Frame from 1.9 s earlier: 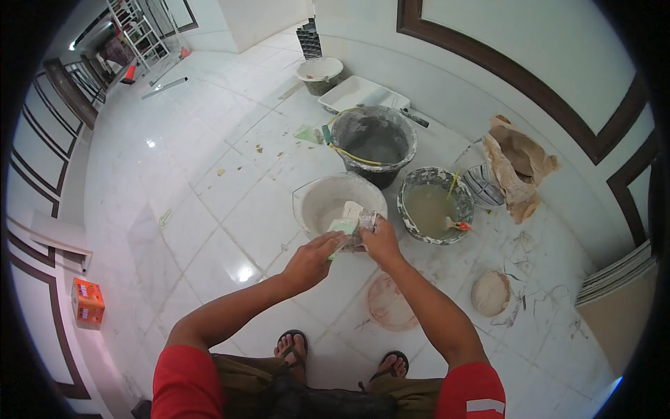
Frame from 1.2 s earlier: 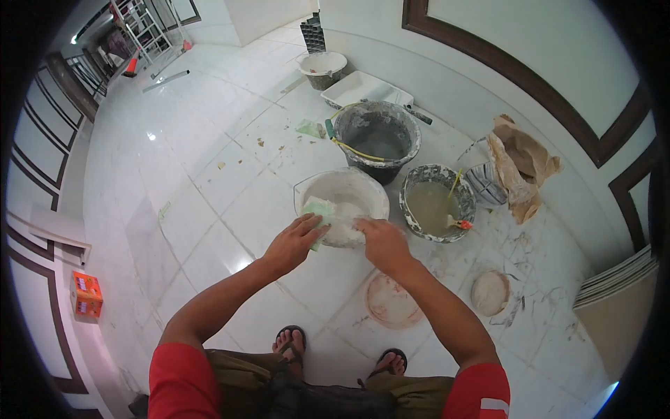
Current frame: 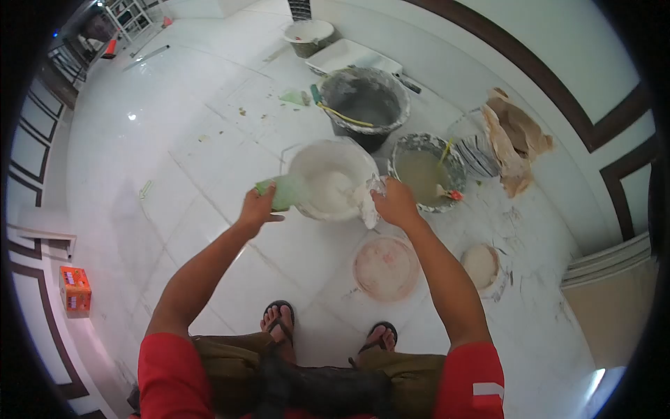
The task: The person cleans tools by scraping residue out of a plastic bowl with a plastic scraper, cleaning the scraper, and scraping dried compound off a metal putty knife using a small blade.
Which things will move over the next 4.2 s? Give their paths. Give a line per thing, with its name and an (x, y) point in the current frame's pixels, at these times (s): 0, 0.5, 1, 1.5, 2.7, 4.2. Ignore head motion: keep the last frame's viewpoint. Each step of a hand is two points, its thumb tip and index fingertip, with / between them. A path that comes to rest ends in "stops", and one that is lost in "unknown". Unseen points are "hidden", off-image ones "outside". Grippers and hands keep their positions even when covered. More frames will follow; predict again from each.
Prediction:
green plastic scraper: (281, 192) (328, 229) (371, 263) (419, 280) (432, 303) (429, 297)
compound-crusted metal putty knife: (370, 203) (430, 275) (443, 301) stops
pink plastic bowl: (385, 268) (385, 268) (385, 268) (385, 268) (401, 294) (406, 298)
left hand: (276, 183)/(277, 187) (314, 212)/(316, 216) (353, 268)/(352, 262) (385, 271)/(380, 249) (381, 296)/(373, 286) (390, 279)/(393, 267)
right hand: (374, 186)/(383, 174) (437, 272)/(444, 267) (436, 317)/(441, 316) (418, 296)/(418, 289) (440, 312)/(448, 306) (423, 298)/(429, 288)

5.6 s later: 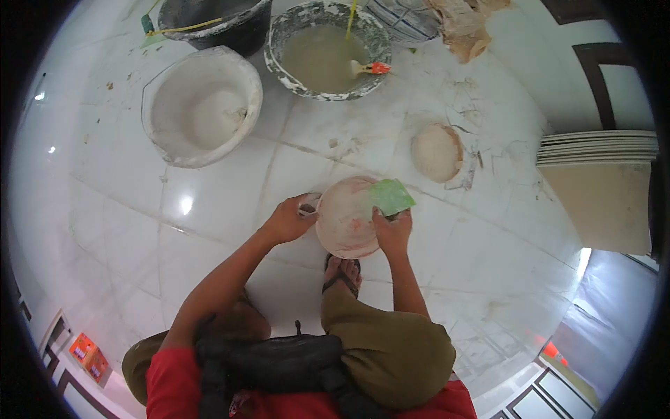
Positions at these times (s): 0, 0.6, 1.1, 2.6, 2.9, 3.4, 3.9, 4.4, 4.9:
green plastic scraper: (389, 196) (389, 195) (371, 212) (354, 198) (355, 195) (351, 195) (347, 201) (338, 207) (349, 225)
left hand: (318, 215)/(319, 197) (318, 209)/(321, 189) (312, 200)/(318, 181) (314, 195)/(318, 185) (314, 196)/(318, 186) (315, 194)/(321, 182) (316, 196)/(321, 186) (319, 195)/(323, 183) (313, 197)/(319, 186)
right hand: (373, 207)/(384, 198) (396, 200)/(410, 185) (384, 221)/(395, 212) (370, 197)/(371, 179) (365, 197)/(366, 178) (362, 194)/(358, 177) (358, 203)/(352, 184) (355, 202)/(343, 187) (363, 220)/(359, 203)

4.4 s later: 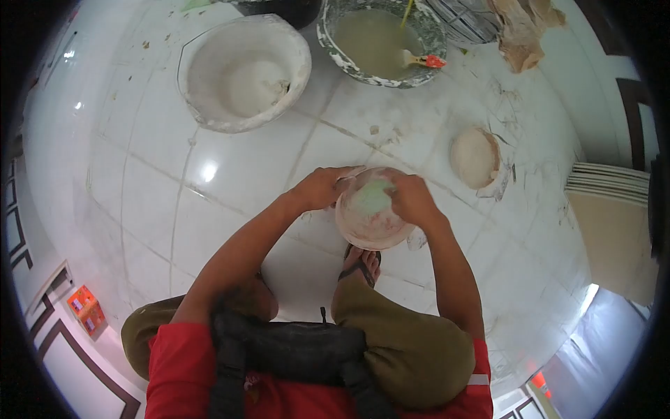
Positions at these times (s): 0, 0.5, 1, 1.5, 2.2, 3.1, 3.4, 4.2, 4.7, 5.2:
green plastic scraper: (372, 196) (379, 215) (406, 210) (401, 189) (414, 213) (377, 213) (376, 215) (415, 211) (408, 197) (371, 208)
right hand: (390, 193)/(381, 176) (395, 213)/(393, 195) (417, 220)/(430, 208) (414, 192)/(420, 178) (423, 223)/(430, 208) (396, 213)/(396, 194) (395, 214)/(395, 196) (425, 221)/(433, 206) (424, 203)/(431, 188) (390, 206)/(392, 185)

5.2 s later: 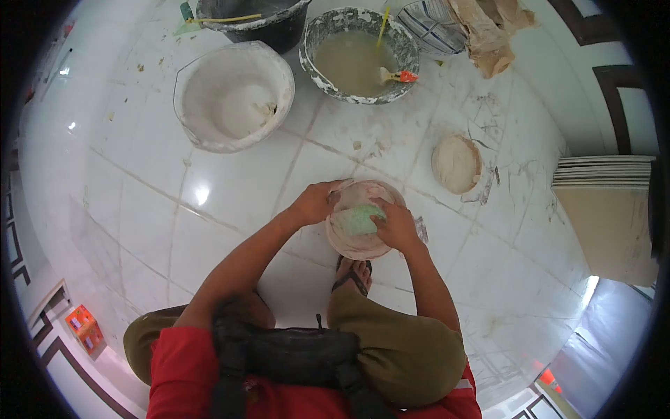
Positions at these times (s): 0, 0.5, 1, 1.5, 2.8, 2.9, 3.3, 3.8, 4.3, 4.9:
green plastic scraper: (357, 219) (376, 202) (356, 226) (365, 230) (378, 193) (378, 195) (372, 194) (359, 200) (369, 185) (360, 181)
pink plastic bowl: (365, 219) (363, 220) (364, 220) (366, 220) (351, 206) stops
left hand: (340, 197)/(344, 184) (328, 210)/(332, 193) (330, 207)/(337, 192) (333, 206)/(336, 191) (315, 207)/(321, 177) (316, 207)/(323, 177) (318, 207)/(324, 179) (317, 199)/(325, 175) (317, 201)/(326, 176) (322, 202)/(327, 180)
right hand: (375, 215)/(375, 196) (393, 199)/(391, 182) (376, 222)/(354, 209) (380, 224)/(367, 213) (390, 196)/(397, 182) (392, 197)/(399, 183) (388, 196)/(396, 181) (375, 198)/(381, 184) (384, 184)/(388, 169) (375, 181)/(375, 165)

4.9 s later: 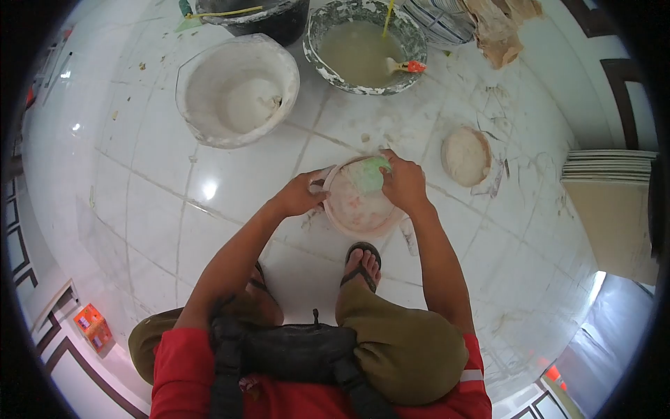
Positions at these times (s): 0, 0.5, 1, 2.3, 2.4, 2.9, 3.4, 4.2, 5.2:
green plastic scraper: (368, 174) (369, 177) (361, 195) (372, 192) (366, 191) (376, 212) (367, 175) (219, 138) (212, 136)
compound-crusted metal putty knife: (409, 237) (409, 237) (409, 237) (409, 237) (409, 237) (409, 237) (409, 237) (403, 148) (217, 87)
pink plastic bowl: (363, 197) (365, 194) (366, 198) (363, 203) (362, 203) (362, 209) stops
left hand: (330, 195)/(335, 172) (332, 195)/(335, 171) (331, 192)/(334, 176) (323, 187)/(328, 169) (322, 191)/(328, 172) (324, 189)/(327, 168) (378, 197)/(381, 190) (199, 157)/(208, 139) (190, 154)/(199, 138)
right hand: (384, 174)/(384, 157) (381, 178)/(388, 158) (375, 185)/(381, 166) (387, 187)/(388, 170) (377, 188)/(378, 171) (390, 202)/(390, 184) (410, 206)/(410, 188) (423, 159)/(427, 131) (244, 84)/(242, 71)

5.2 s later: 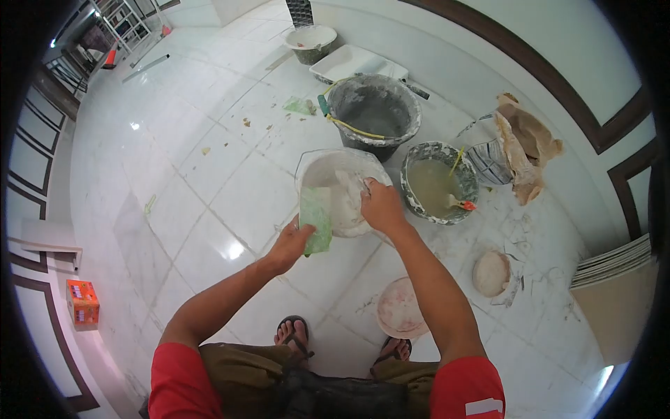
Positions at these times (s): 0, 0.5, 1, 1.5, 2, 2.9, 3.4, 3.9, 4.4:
green plastic scraper: (315, 219) (309, 229) (322, 220) (327, 226) (315, 226) (326, 282) (330, 280) stops
compound-crusted metal putty knife: (353, 192) (365, 178) (339, 216) (357, 200) (320, 219) (374, 200) (346, 199) (313, 190) (336, 185)
small thin blade: hidden hidden hidden hidden hidden hidden (554, 297) (533, 284) (517, 287)
left hand: (314, 228)/(318, 219) (306, 208)/(315, 215) (324, 224)/(319, 218) (327, 233)/(326, 222) (314, 237)/(313, 223) (321, 289)/(320, 276) (333, 209)/(345, 208) (311, 191)/(314, 197) (335, 186)/(335, 193)
right hand: (367, 195)/(365, 184) (376, 187)/(379, 178) (352, 238)/(345, 220) (368, 211)/(367, 196) (337, 237)/(331, 220) (383, 208)/(385, 198) (372, 248)/(373, 240) (527, 294)/(529, 291) (516, 292)/(520, 294)

